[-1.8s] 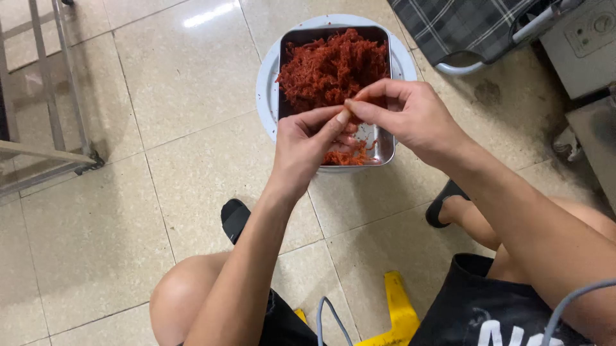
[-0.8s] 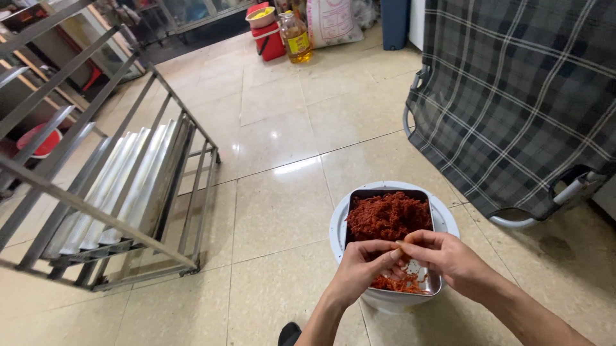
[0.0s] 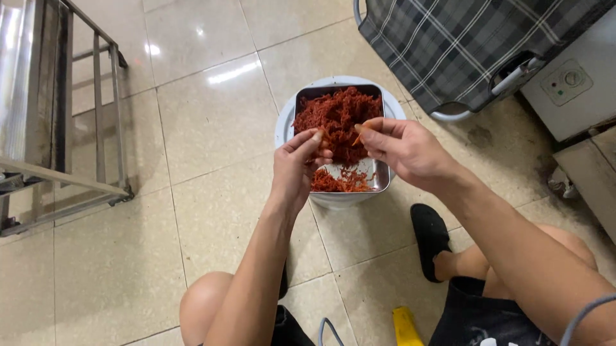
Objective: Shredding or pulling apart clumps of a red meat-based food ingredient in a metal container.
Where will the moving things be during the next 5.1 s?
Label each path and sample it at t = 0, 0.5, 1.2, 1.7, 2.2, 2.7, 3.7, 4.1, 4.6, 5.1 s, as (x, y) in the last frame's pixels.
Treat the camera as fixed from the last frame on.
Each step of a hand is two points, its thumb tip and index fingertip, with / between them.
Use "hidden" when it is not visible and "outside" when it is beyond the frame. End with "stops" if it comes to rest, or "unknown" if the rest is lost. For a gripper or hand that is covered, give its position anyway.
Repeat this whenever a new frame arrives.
small piece of red shredded meat: (325, 136) (345, 130) (347, 134) (346, 137) (336, 132) (347, 130) (349, 136) (341, 131) (348, 128) (338, 130)
left hand: (318, 135)/(324, 131) (336, 136)/(342, 131) (344, 142)/(349, 134) (347, 143)/(351, 136) (327, 137)/(334, 131) (339, 136)/(345, 130) (345, 142)/(349, 136) (323, 134)/(330, 128) (343, 134)/(349, 129) (324, 130)/(330, 126)
right hand: (369, 132)/(359, 131) (358, 128)/(351, 125) (354, 132)/(348, 136) (353, 136)/(351, 138) (355, 128)/(350, 135) (360, 126)/(355, 124) (351, 135)/(351, 138) (356, 125)/(349, 131) (354, 126)/(348, 131) (361, 119)/(359, 124)

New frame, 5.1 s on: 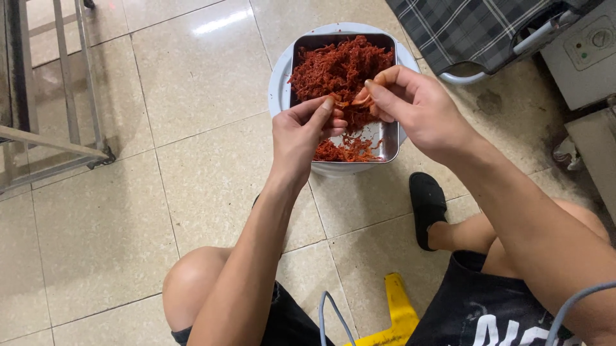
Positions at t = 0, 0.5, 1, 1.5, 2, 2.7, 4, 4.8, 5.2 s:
left hand: (328, 101)/(333, 97) (337, 103)/(347, 99) (340, 105)/(351, 101) (345, 112)/(348, 103) (335, 104)/(341, 99) (344, 109)/(351, 105) (336, 107)/(343, 105) (346, 110)/(350, 111) (343, 113)/(350, 106)
right hand: (371, 88)/(367, 94) (368, 92)/(361, 92) (361, 103)/(358, 100) (359, 109)/(360, 106) (367, 101)/(363, 94) (361, 109)/(358, 100) (370, 97)/(367, 95) (368, 105)/(367, 98) (366, 110)/(368, 107)

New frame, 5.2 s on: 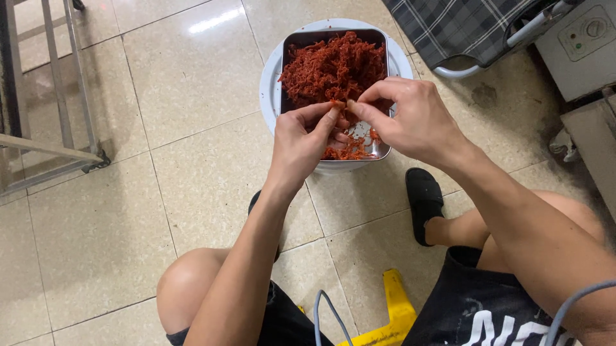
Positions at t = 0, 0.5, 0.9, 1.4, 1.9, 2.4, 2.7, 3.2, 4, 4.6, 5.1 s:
small piece of red shredded meat: (340, 104) (346, 109) (346, 110) (349, 106) (348, 106) (332, 104) (338, 119) hidden hidden hidden hidden
small chunk of red shredded meat: (374, 136) (374, 136) (374, 136) (374, 136) (374, 136) (374, 136) (374, 136) (354, 131) (324, 125) (341, 118) (335, 111)
left hand: (335, 111)/(342, 103) (344, 115)/(352, 111) (349, 117)/(357, 114) (345, 113)/(353, 109) (344, 113)/(353, 111) (327, 103)/(331, 99) (334, 119)/(331, 119) (337, 136)/(336, 130) (282, 82)/(323, 90) (286, 83)/(317, 86) (319, 95)/(335, 90)
right hand: (358, 108)/(360, 104) (354, 105)/(354, 96) (349, 104)/(354, 102) (353, 103)/(354, 105) (353, 103)/(352, 104) (368, 90)/(360, 97) (357, 122)/(354, 115) (368, 134)/(365, 130) (333, 127)/(330, 118) (355, 122)/(346, 117) (347, 113)/(346, 106)

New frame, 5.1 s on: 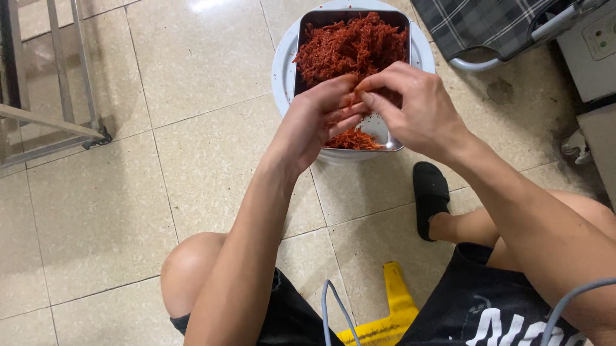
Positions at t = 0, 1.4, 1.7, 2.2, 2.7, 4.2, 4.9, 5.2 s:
small chunk of red shredded meat: (354, 96) (360, 92) (360, 89) (363, 114) (350, 115) (364, 86) (364, 88) (367, 78)
left hand: (338, 79)/(353, 75) (353, 92)/(360, 92) (340, 95)/(347, 95) (354, 111)/(348, 122) (319, 73)/(351, 90) (353, 89)/(361, 86) (359, 94)/(359, 87) (348, 94)/(349, 87)
right hand: (366, 100)/(364, 92) (371, 95)/(368, 88) (380, 81)/(380, 75) (372, 112)/(375, 103) (357, 125)/(352, 114) (374, 87)/(371, 81) (374, 91)/(373, 86) (392, 70)/(390, 67)

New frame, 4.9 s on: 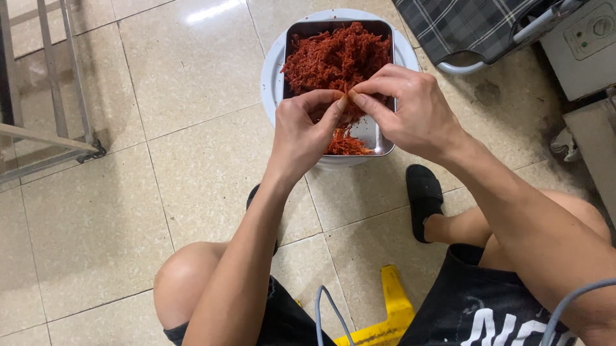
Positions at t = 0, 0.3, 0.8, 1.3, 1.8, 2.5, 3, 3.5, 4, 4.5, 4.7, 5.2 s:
clump of red shredded meat: hidden hidden hidden hidden hidden hidden hidden (342, 116) (348, 105) (344, 99) (342, 97) (343, 93)
left hand: (344, 101)/(344, 94) (335, 101)/(335, 94) (339, 101)/(344, 95) (342, 105)/(348, 100) (331, 109)/(335, 103) (331, 136)/(332, 129) (341, 137)/(343, 137) (328, 117)/(323, 116) (323, 80)/(342, 99) (330, 86)/(343, 93) (327, 83)/(343, 91) (327, 81)/(342, 89)
right hand: (358, 98)/(358, 92) (375, 77)/(373, 74) (361, 98)/(361, 90) (357, 106)/(356, 100) (367, 90)/(367, 86) (367, 128)/(363, 120) (364, 123)/(360, 115) (358, 128)/(359, 115) (363, 117)/(362, 96) (359, 100)/(359, 91) (363, 96)/(355, 84) (365, 80)/(362, 82)

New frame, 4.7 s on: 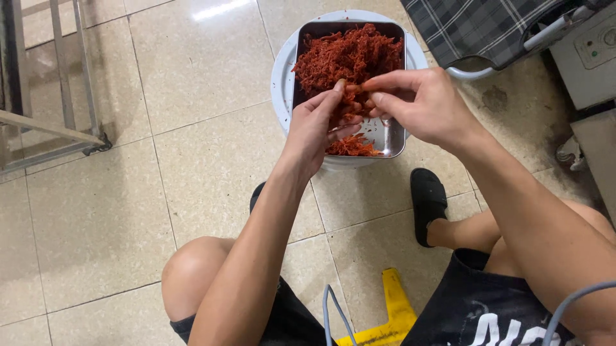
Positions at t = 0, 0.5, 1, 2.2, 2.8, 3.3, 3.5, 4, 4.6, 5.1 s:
clump of red shredded meat: (352, 99) (353, 94) (354, 96) (333, 113) (358, 97) (362, 100) (362, 101) (366, 99) (363, 95) (358, 96)
left hand: (338, 84)/(353, 92) (338, 82)/(353, 91) (340, 83)/(356, 93) (329, 85)/(340, 99) (348, 98)/(354, 89) (353, 100)/(358, 96) (356, 101)/(361, 96) (357, 101)/(361, 94) (360, 101)/(364, 92) (349, 97)/(353, 93)
right hand: (374, 98)/(366, 86) (377, 82)/(373, 84) (367, 91)/(365, 99) (365, 139)/(365, 133) (370, 90)/(368, 90) (370, 91)/(367, 91) (370, 92)/(369, 93) (376, 81)/(368, 82) (370, 85)/(365, 87) (383, 71)/(375, 78)

